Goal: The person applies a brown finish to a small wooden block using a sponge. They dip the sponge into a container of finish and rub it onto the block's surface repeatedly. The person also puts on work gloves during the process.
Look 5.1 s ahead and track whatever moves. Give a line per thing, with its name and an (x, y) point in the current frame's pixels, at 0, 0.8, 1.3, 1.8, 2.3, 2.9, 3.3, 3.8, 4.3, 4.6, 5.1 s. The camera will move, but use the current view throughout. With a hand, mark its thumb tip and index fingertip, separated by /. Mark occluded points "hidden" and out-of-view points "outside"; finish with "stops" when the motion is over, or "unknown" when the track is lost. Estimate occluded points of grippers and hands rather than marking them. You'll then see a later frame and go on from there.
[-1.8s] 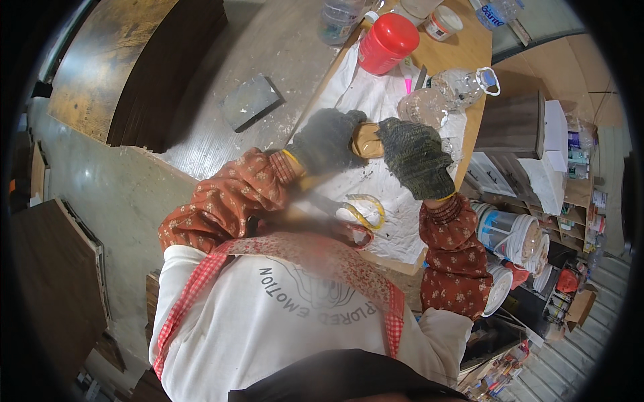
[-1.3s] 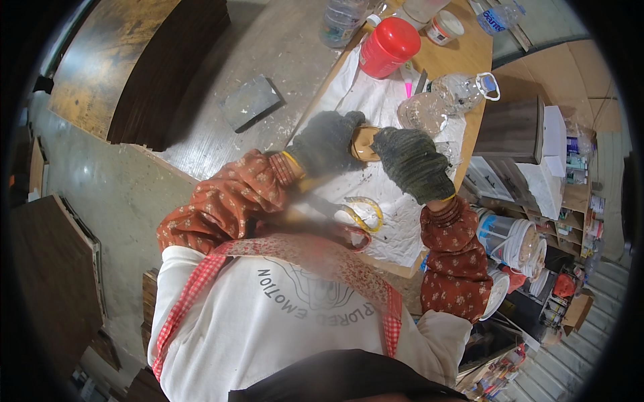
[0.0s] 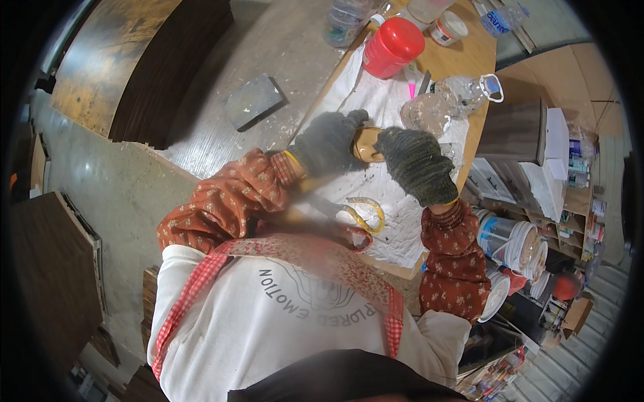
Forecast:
yellow sponge block: (315, 183) (315, 183) (315, 183) (315, 183) (318, 170) (314, 147) (324, 152) (336, 162) (341, 163) stops
narrow metal spatula blade: (374, 149) (384, 142) (376, 148) (389, 144) (397, 143) (389, 144) (389, 144) (386, 147) (385, 149) (389, 145) (382, 147)
left hand: (368, 157)/(371, 127) (366, 157)/(368, 122) (365, 156)/(366, 122) (321, 165)/(335, 128) (306, 176)/(338, 136) (310, 169)/(309, 124) (323, 181)/(316, 132) (349, 188)/(330, 143) (356, 192)/(336, 141) (349, 195)/(337, 144) (354, 196)/(339, 148)
right hand: (397, 149)/(401, 141) (402, 144)/(409, 132) (409, 148)/(403, 130) (421, 156)/(422, 147) (426, 161)/(426, 151) (422, 166)/(419, 149) (422, 168)/(417, 149) (413, 175)/(412, 148) (426, 168)/(415, 154) (426, 170)/(419, 155) (416, 172)/(416, 152)

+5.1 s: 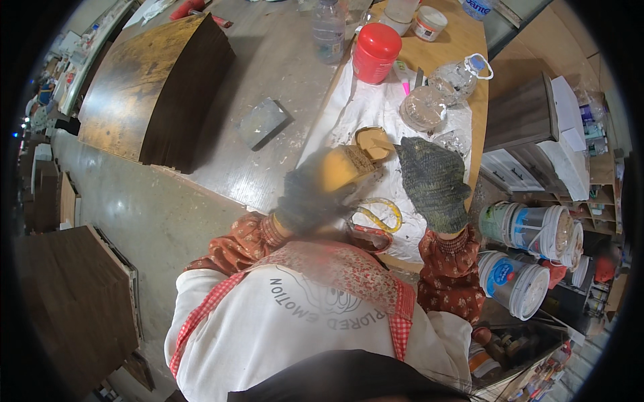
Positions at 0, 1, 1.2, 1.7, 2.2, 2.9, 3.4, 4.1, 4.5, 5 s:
yellow sponge block: (347, 168) (338, 160) (330, 165) (332, 153) (321, 163) (305, 139) (308, 140) (305, 146) (311, 149) (310, 148)
narrow metal spatula blade: (384, 146) (362, 167) (371, 158) (365, 157) (358, 155) hidden hidden (385, 152) (383, 148) (379, 146)
left hand: (361, 193)/(339, 150) (355, 180)/(330, 139) (357, 184)/(340, 137) (339, 167)/(308, 132) (337, 173)/(320, 132) (312, 150)/(296, 125) (320, 159)/(298, 125) (320, 163)/(298, 128) (324, 167)/(302, 134) (325, 167)/(304, 133)
right hand: (422, 164)/(416, 144) (396, 211)/(394, 190) (410, 167)/(400, 162) (349, 213)/(355, 182) (386, 167)/(383, 156) (354, 210)/(354, 194) (378, 205)/(384, 173) (396, 154)/(400, 153) (405, 148)/(406, 151) (400, 166)/(398, 158)

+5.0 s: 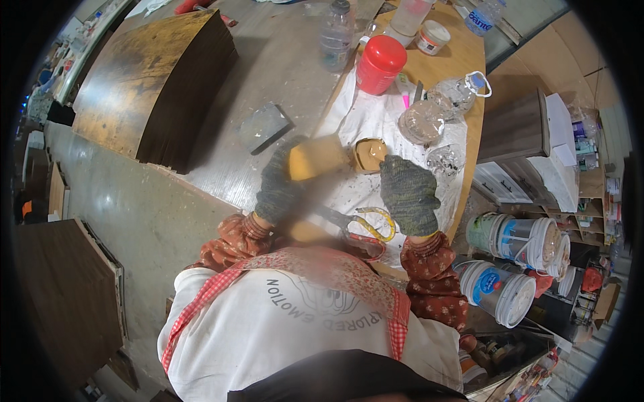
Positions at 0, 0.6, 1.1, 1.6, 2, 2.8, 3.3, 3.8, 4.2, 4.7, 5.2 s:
yellow sponge block: (317, 158) (346, 164) (345, 171) (343, 157) (345, 162) (311, 139) (315, 144) (305, 160) (304, 179) (303, 186) (313, 150)
narrow metal spatula blade: (377, 157) (382, 161) (387, 166) (374, 169) (363, 171) hidden hidden (354, 151) (343, 155) (326, 151) (320, 174)
left hand: (325, 176)/(306, 140) (355, 188)/(341, 146) (355, 194)/(340, 148) (346, 176)/(329, 140) (365, 189)/(349, 140) (318, 158)/(299, 127) (319, 166)/(302, 130) (300, 177)/(301, 138) (294, 186)/(310, 155) (284, 181)/(303, 152) (316, 167)/(300, 130)
right hand: (396, 177)/(395, 170) (383, 212)/(382, 188) (423, 181)/(420, 175) (358, 236)/(361, 218) (404, 190)/(397, 181) (359, 211)/(363, 188) (362, 206)/(367, 194) (393, 162)/(384, 151) (383, 160)/(376, 152) (382, 163)/(370, 150) (343, 234)/(339, 208)

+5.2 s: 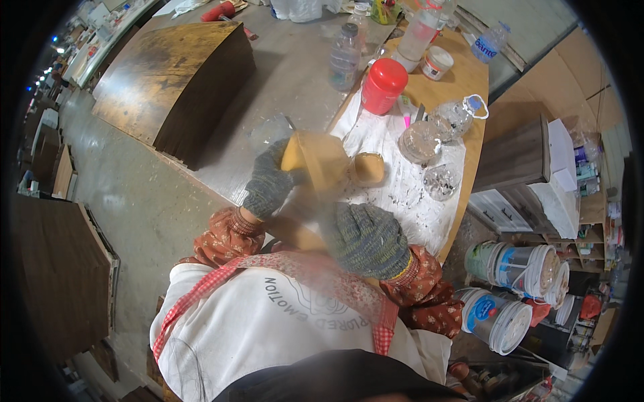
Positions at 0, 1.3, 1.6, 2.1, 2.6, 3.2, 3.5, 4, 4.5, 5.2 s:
yellow sponge block: (315, 158) (310, 161) (306, 156) (309, 151) (319, 172) (324, 172) (324, 175) (321, 173) stops
narrow metal spatula blade: (317, 176) (336, 163) (355, 142) (303, 165) (353, 167) (381, 176) (384, 178) (389, 171) (381, 176) (379, 170)
left hand: (315, 174)/(304, 139) (309, 181)/(293, 143) (313, 176)/(293, 144) (312, 169)/(294, 142) (319, 191)/(305, 150) (326, 189)/(310, 152) (320, 187)/(310, 154) (316, 188)/(307, 155) stops
right hand: (334, 234)/(332, 209) (364, 184)/(358, 183) (372, 186)/(374, 169) (329, 220)/(335, 197) (379, 188)/(378, 181) (406, 186)/(400, 187) (401, 186)/(400, 188) (409, 176)/(409, 176) (392, 192)/(394, 178) (396, 181)/(397, 172)

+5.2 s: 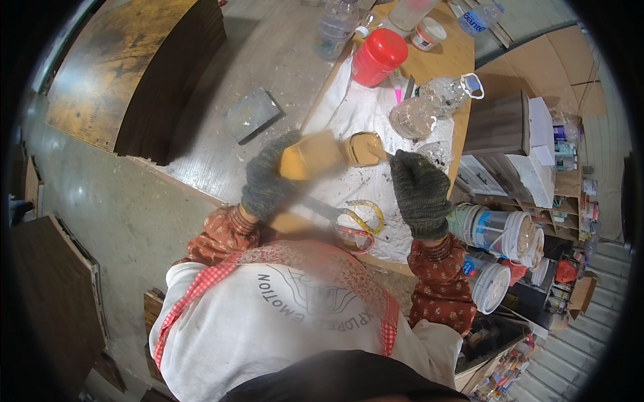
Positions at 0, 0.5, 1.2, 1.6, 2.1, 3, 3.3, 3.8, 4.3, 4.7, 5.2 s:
yellow sponge block: (310, 156) (325, 156) (348, 160) (327, 163) (321, 164) (305, 196) (305, 196) (305, 188) (287, 174) (295, 173) (295, 171)
narrow metal spatula blade: (379, 153) hidden hidden (380, 167) (370, 166) (326, 170) (322, 168) (333, 172) (346, 177) (327, 186) (334, 185)
left hand: (307, 174)/(294, 136) (331, 178)/(312, 142) (345, 182)/(338, 148) (327, 187)/(318, 147) (320, 184)/(317, 147) (303, 184)/(318, 169) (302, 174)/(319, 168) (303, 185)/(313, 174) (285, 168)/(298, 152) (285, 161)/(295, 151) (279, 177)/(294, 145)
right hand: (398, 165)/(399, 155) (378, 201)/(386, 179) (378, 232)/(379, 218) (403, 189)/(396, 181) (391, 190)/(387, 181) (359, 181)/(347, 171) (357, 181)/(346, 174) (345, 201)/(340, 178) (365, 216)/(365, 192) (355, 228)/(354, 203) (362, 224)/(362, 208)

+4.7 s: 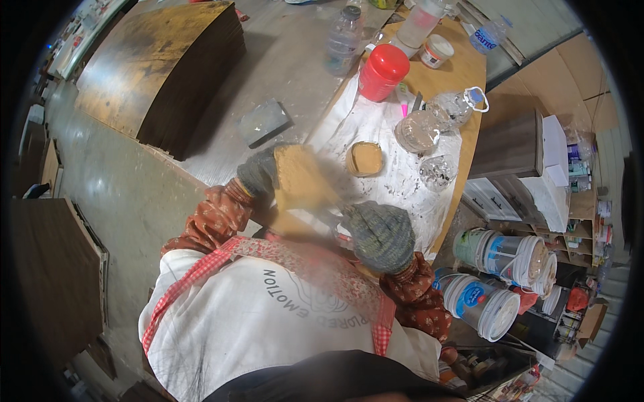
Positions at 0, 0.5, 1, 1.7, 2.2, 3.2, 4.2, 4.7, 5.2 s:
yellow sponge block: (300, 179) (299, 176) (293, 175) (285, 176) (286, 176) (291, 177) (293, 175) (297, 174) (304, 170)
narrow metal spatula blade: (324, 189) (331, 188) (370, 182) (381, 160) (377, 165) hidden (373, 161) (376, 159) (387, 162)
left hand: (291, 166)/(302, 159) (282, 180)/(301, 152) (281, 183)/(290, 157) (274, 186)/(289, 157) (278, 189)/(291, 157) (276, 191)/(292, 155) (275, 194)/(295, 157) (278, 187)/(284, 161) (295, 188)/(318, 151)
right hand: (350, 232)/(348, 207) (356, 228)/(355, 211) (383, 212)/(391, 197) (398, 171)/(399, 170) (394, 170)/(399, 168) (405, 176)/(404, 160) (399, 168)/(402, 160) (407, 163)/(408, 159) (396, 175)/(404, 168)

